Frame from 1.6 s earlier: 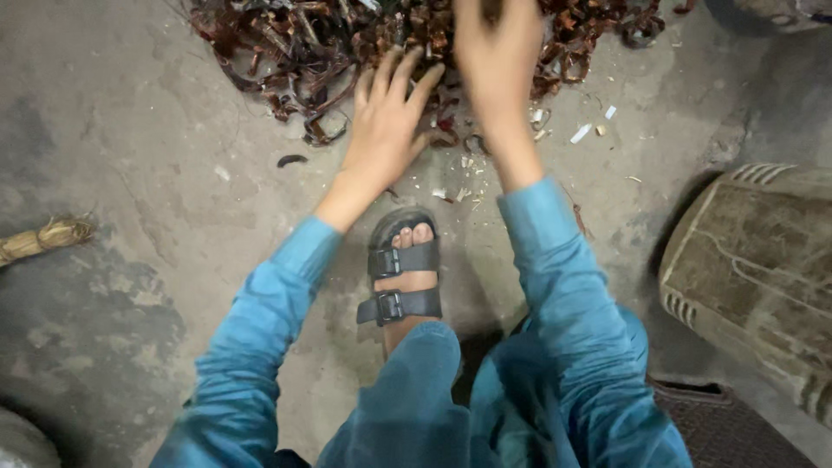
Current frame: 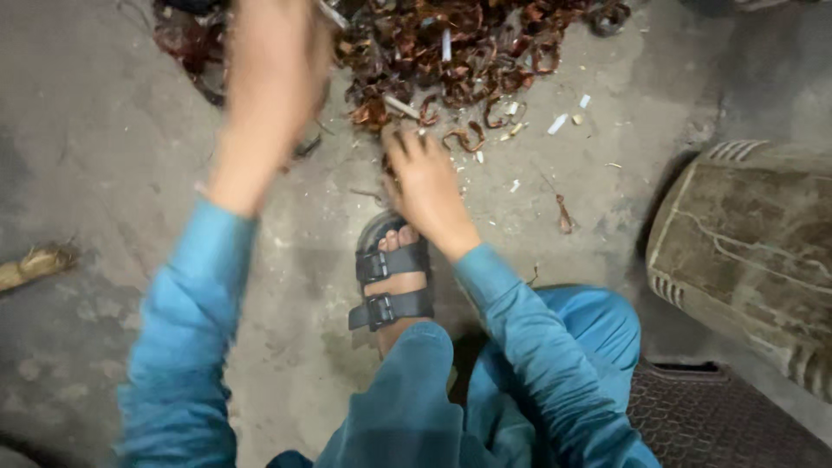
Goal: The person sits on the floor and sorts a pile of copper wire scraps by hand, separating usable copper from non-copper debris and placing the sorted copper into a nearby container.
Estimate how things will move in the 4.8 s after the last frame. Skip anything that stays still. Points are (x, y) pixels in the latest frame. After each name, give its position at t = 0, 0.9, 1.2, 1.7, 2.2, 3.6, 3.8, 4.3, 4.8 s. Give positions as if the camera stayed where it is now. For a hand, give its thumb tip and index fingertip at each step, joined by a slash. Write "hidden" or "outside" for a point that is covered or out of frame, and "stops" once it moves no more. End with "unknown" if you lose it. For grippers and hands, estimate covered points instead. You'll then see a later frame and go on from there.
small handful of copper scraps: (397, 153) (404, 148) (459, 197) hidden hidden hidden hidden hidden hidden
white insulation strip: (402, 107) (402, 107) (402, 107) (402, 107) (424, 60) hidden hidden hidden hidden
right hand: (392, 179)/(395, 138) (388, 164)/(420, 123) (473, 178)/(474, 151) unknown

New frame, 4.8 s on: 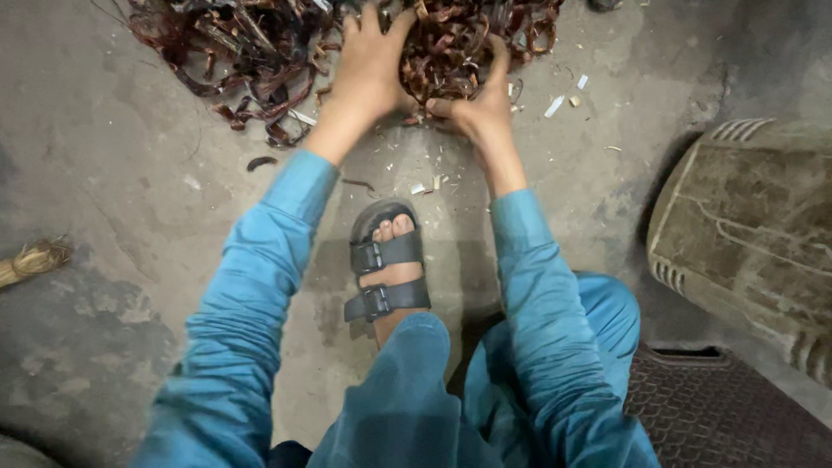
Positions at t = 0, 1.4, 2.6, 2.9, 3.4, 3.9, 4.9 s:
beige plastic container: (749, 231) (749, 231) (749, 231) (749, 231) (749, 231) (779, 208) (796, 220)
large handful of curled copper scraps: (445, 68) (528, 90) outside outside outside hidden hidden
left hand: (410, 110)/(413, 7) (502, 152)/(525, 78) outside outside outside (762, 292)/(757, 292) (768, 301)/(773, 301)
right hand: (426, 100)/(489, 16) (541, 100)/(551, 43) outside (561, 214)/(565, 216) outside (786, 264)/(758, 218) outside

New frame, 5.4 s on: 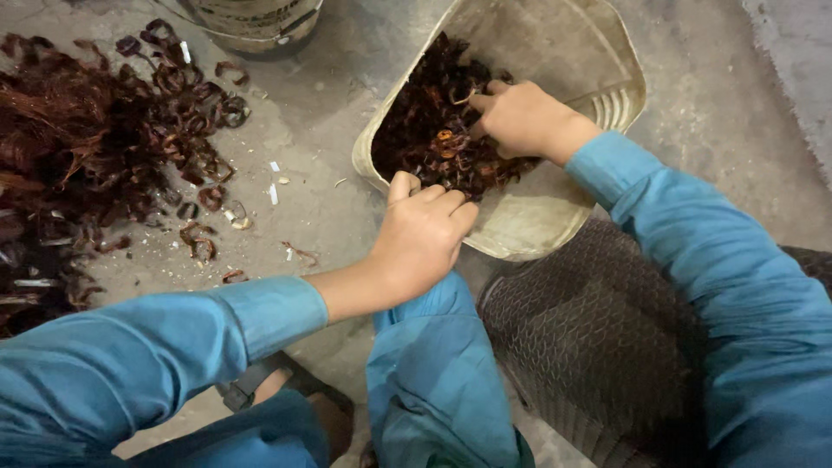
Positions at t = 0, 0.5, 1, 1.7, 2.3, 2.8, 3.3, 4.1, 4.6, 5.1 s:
beige plastic container: (501, 124) (501, 139) (493, 113) (493, 107) (495, 109) (399, 160) stops
tangle of fine copper wire: (55, 130) (55, 130) (55, 130) (55, 130) (55, 130) (55, 130) (106, 101) (99, 160) (120, 164) (162, 165)
thin wire strand: hidden (467, 115) (475, 106) (583, 72) hidden hidden hidden hidden hidden hidden
left hand: (460, 230)/(462, 226) (456, 251)/(457, 247) (466, 213)/(464, 210) (485, 137)/(489, 92) (340, 292)/(344, 271) (127, 174)/(92, 131) unknown
right hand: (506, 148)/(475, 140) (490, 131)/(484, 123) (488, 112)/(489, 94) (596, 52)/(586, 48) (527, 171)/(514, 103) (295, 260)/(275, 224) (100, 162)/(29, 47) (87, 190)/(62, 77) (117, 207)/(95, 121) (170, 163)/(160, 143)

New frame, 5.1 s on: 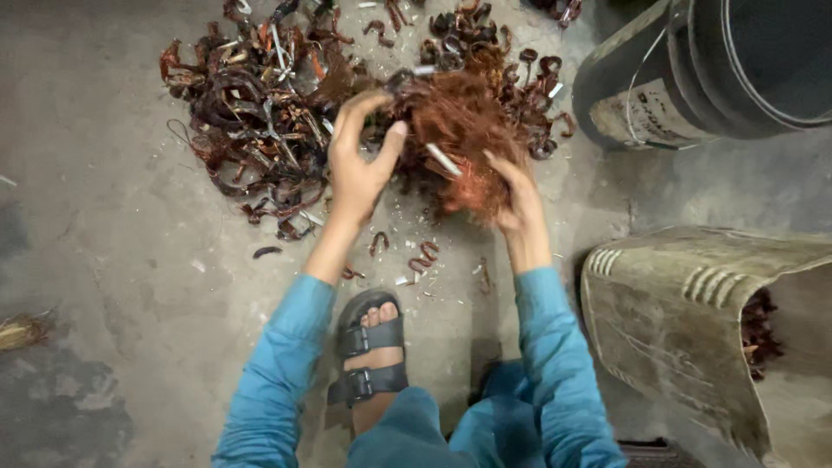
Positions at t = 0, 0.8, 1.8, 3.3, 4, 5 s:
tangle of fine copper wire: (462, 140) (495, 206) (531, 224) (456, 204) (536, 164) outside
left hand: (404, 131)/(393, 103) (468, 172)/(472, 150) (477, 178)/(469, 144) (418, 184)/(458, 171) (499, 164)/(482, 96) (476, 239)/(468, 201)
right hand: (493, 154)/(486, 131) (554, 189)/(561, 168) (567, 232)/(557, 200) (571, 265)/(644, 138) (594, 185)/(564, 149) outside

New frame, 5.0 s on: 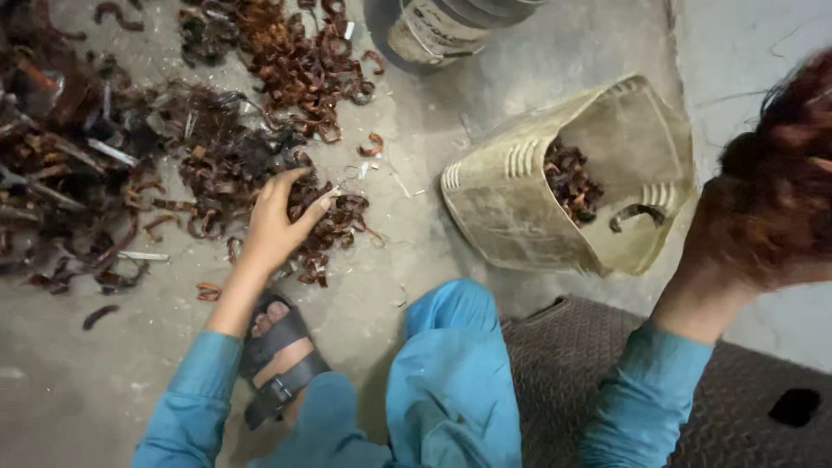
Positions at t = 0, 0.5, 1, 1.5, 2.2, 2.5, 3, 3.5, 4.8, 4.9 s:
tangle of fine copper wire: (786, 175) (567, 177) (567, 177) hidden hidden hidden hidden hidden hidden hidden
handful of curled copper scraps: (322, 224) (322, 224) (296, 232) (292, 239) (331, 244) (342, 243) (336, 250) (336, 263) hidden hidden
left hand: (325, 202)/(303, 169) (320, 235)/(303, 184) (288, 236)/(283, 207) (277, 241)/(270, 215) (324, 243)/(315, 219) (317, 243)/(318, 208) (314, 219)/(316, 211) (326, 227)/(325, 222) (317, 272)/(282, 216) (313, 269)/(282, 216)
right hand: (745, 180)/(793, 159) (670, 242)/(672, 235) (387, 280)/(387, 277) (354, 223)/(338, 209) (353, 240)/(329, 202) (331, 242)/(335, 211) (343, 237)/(337, 230) (336, 243)/(329, 237) unknown

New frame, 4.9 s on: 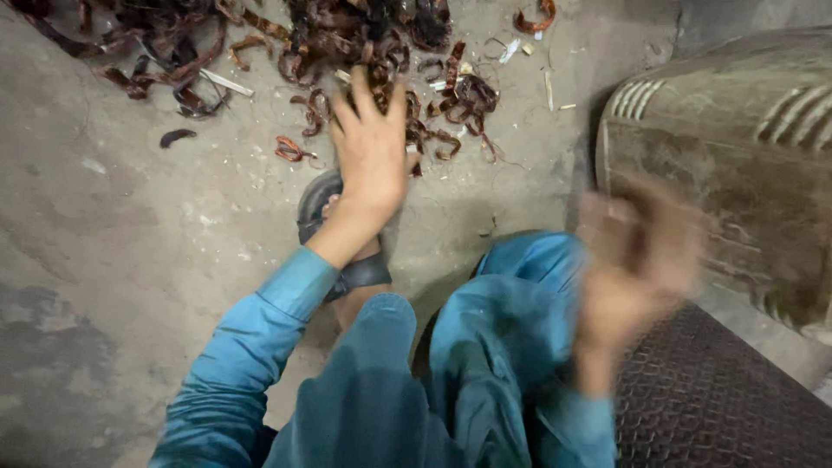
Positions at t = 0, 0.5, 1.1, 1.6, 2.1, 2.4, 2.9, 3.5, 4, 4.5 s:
bunch of dark copper coil pieces: (410, 110) (404, 115) (405, 110) (419, 122) (451, 112) (449, 103) (453, 104) (456, 112) (443, 112) (443, 116)
left hand: (409, 157)/(395, 76) (390, 133)/(384, 83) (399, 138)/(395, 49) (422, 149)/(432, 80) (417, 110)/(414, 92) (438, 141)/(428, 116) (388, 107)/(389, 101) (434, 142)/(432, 120) (415, 124)/(412, 107) (413, 146)/(420, 117)
right hand: (593, 226)/(643, 205) (416, 145)/(429, 109) (417, 93)/(437, 69) (445, 100)/(430, 80) (476, 93)/(445, 78) (476, 88)/(451, 72) (483, 98)/(446, 78) (481, 109)/(454, 103) (468, 97)/(433, 98) (462, 99)/(437, 110)

